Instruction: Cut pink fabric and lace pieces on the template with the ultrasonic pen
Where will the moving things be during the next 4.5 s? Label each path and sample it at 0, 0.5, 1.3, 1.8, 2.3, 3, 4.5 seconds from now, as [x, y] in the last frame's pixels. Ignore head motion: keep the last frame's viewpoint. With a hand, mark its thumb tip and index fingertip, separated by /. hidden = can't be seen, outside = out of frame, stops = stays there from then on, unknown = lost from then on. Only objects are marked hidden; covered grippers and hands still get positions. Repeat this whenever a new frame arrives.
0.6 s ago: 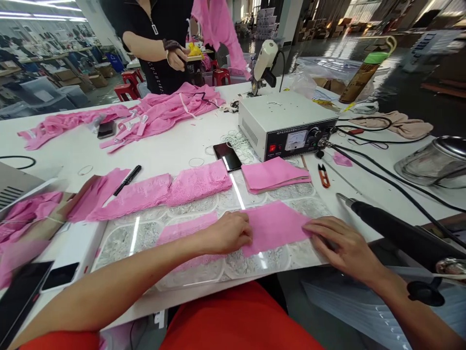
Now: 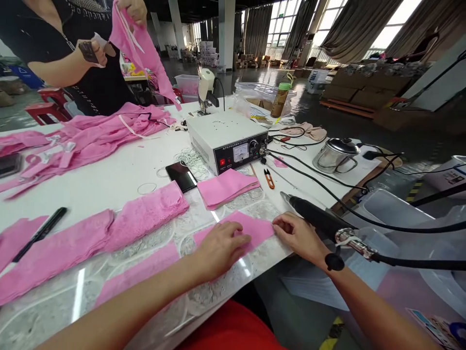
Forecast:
pink fabric piece: [237, 231] [236, 231] [233, 242] stops
pink fabric piece: [138, 277] [138, 277] [138, 277] [128, 307] [129, 305] [124, 310] [115, 324]
left hand: [244, 248]/[250, 241] [247, 243]/[250, 240] [188, 238]/[190, 242] outside/[89, 348] outside/[93, 346] [72, 341]/[99, 320] [169, 292]/[176, 286]
right hand: [274, 226]/[274, 230] [275, 221]/[276, 229] [216, 255]/[220, 246] [186, 254]/[186, 256] [193, 277]/[196, 279] [189, 285]/[193, 291] [184, 282]/[192, 293]

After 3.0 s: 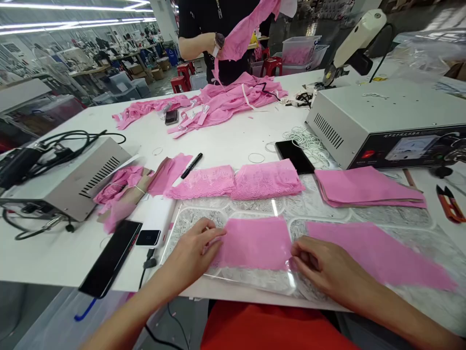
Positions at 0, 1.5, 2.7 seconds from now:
pink fabric piece: [253, 243] [243, 247] [249, 248]
left hand: [220, 239]/[230, 236] [280, 252]/[288, 251] [283, 236]/[284, 242]
right hand: [297, 257]/[300, 265] [297, 253]/[305, 267] [300, 256]/[313, 272]

